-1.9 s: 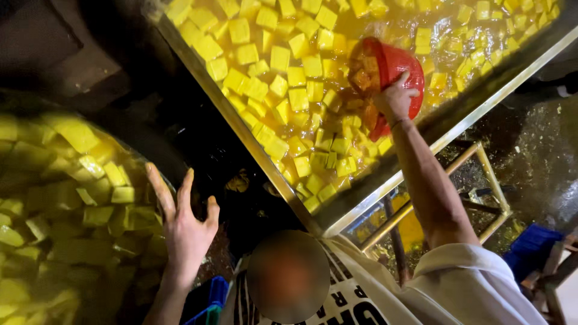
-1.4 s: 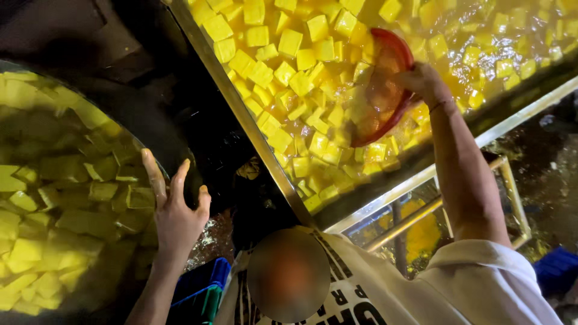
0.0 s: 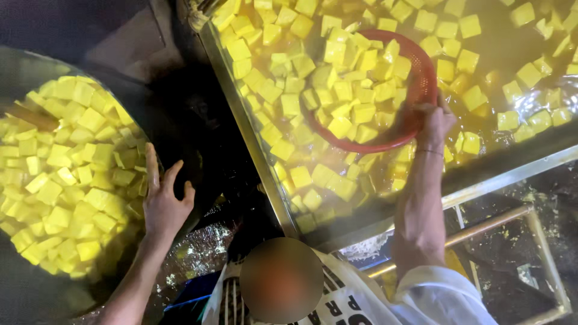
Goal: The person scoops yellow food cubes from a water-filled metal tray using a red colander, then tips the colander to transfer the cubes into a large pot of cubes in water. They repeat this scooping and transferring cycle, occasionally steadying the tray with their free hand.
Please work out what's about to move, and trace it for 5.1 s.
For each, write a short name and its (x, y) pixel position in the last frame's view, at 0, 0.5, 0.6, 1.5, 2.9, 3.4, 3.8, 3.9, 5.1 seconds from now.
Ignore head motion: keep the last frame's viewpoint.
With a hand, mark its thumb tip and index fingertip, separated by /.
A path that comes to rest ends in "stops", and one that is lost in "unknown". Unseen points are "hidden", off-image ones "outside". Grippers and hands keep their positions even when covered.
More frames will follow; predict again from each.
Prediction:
red plastic colander: (370, 90) (393, 98) (383, 100) (372, 97) (390, 94) (246, 107) outside outside outside
left hand: (187, 184)/(180, 164) (180, 180)/(175, 162) (179, 180)/(173, 163) (263, 138)/(246, 112) (349, 120)/(337, 107) (195, 203)/(198, 169) outside outside outside
right hand: (422, 103)/(434, 83) (422, 67)/(422, 60) (403, 67)/(409, 63) (420, 101)/(429, 83) (441, 124)/(453, 98) (376, 106)/(419, 19) unknown

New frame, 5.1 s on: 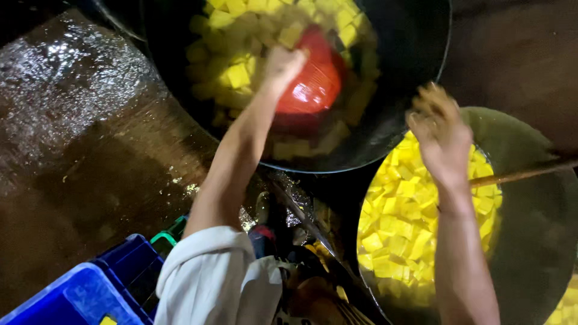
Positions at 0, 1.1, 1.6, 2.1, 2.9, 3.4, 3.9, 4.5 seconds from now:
red plastic colander: (307, 79) outside outside outside outside outside outside outside
left hand: (308, 46)/(301, 62) outside outside/(542, 319) (465, 301)/(476, 264) (459, 309)/(479, 279) outside/(514, 320) outside outside
right hand: (411, 121)/(425, 95) outside outside unknown

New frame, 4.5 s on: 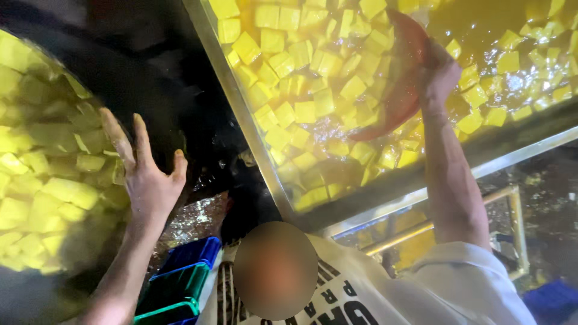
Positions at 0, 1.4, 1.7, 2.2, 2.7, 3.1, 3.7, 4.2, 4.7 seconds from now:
red plastic colander: (393, 77) (389, 52) (403, 50) (378, 57) outside outside outside outside outside
left hand: (178, 153)/(135, 113) (357, 77)/(338, 57) (365, 88)/(346, 50) (305, 152)/(282, 99) outside outside outside outside outside
right hand: (430, 52)/(433, 38) (430, 78)/(444, 53) (447, 85)/(461, 51) (488, 104)/(534, 21) outside outside outside outside outside

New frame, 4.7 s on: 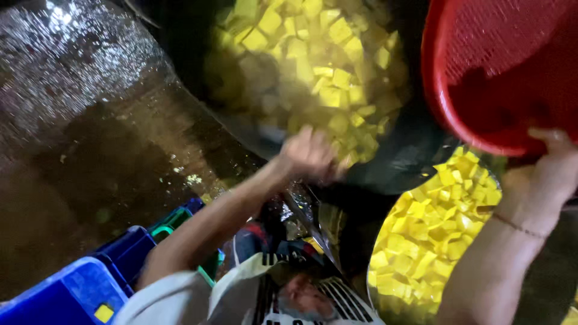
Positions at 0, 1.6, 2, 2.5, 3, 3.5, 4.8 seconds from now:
red plastic colander: (506, 68) hidden outside outside outside outside outside
left hand: (340, 153)/(329, 140) (410, 314)/(426, 281) (395, 302)/(418, 275) outside/(464, 309) outside outside outside

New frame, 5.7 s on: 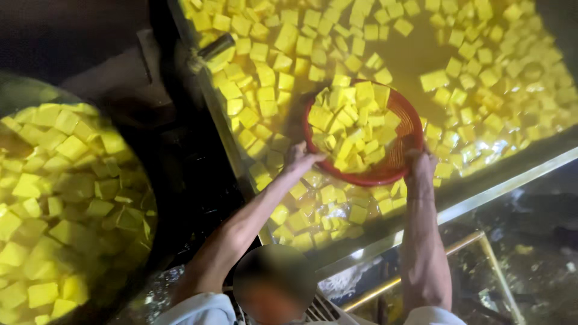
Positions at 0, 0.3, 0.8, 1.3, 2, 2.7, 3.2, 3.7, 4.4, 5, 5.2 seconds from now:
red plastic colander: (364, 132) (352, 132) outside outside outside outside outside outside (276, 158) (502, 127) (481, 132)
left hand: (327, 154)/(322, 146) (306, 178)/(300, 162) outside outside outside outside outside outside (144, 256)/(112, 230) (170, 245)/(130, 210) (160, 251)/(124, 208)
right hand: (407, 151)/(411, 129) (417, 156)/(424, 120) (41, 122)/outside outside outside outside outside (6, 182)/outside (308, 187)/(314, 164) (501, 150)/(519, 119) (477, 153)/(487, 115)

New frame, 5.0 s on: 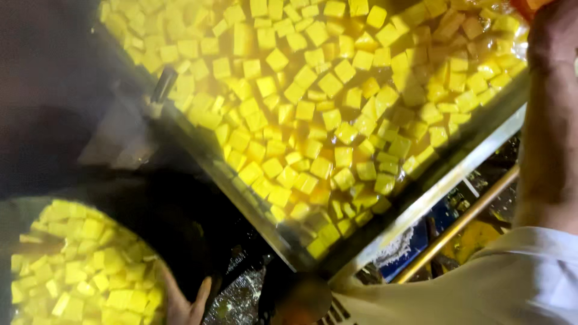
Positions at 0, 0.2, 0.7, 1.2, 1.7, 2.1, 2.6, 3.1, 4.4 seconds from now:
red plastic colander: (533, 7) (505, 25) (463, 59) (411, 111) (379, 140) (365, 130) (347, 118) (337, 115) (329, 108)
left hand: (205, 279)/(155, 262) (199, 287)/(150, 260) (214, 276)/(168, 257) (220, 266)/(177, 245) (229, 266)/(187, 244) (221, 268)/(176, 250) (210, 268)/(165, 253) (208, 236)/(185, 225) (299, 180)/(285, 160)
right hand: (541, 38)/outside (507, 54)/outside (450, 94)/(450, 48) (386, 124)/(416, 89) (365, 139)/(391, 114) (370, 116)/(379, 104) (365, 95)/(363, 79) (373, 103)/(381, 80) (414, 103)/(410, 65)

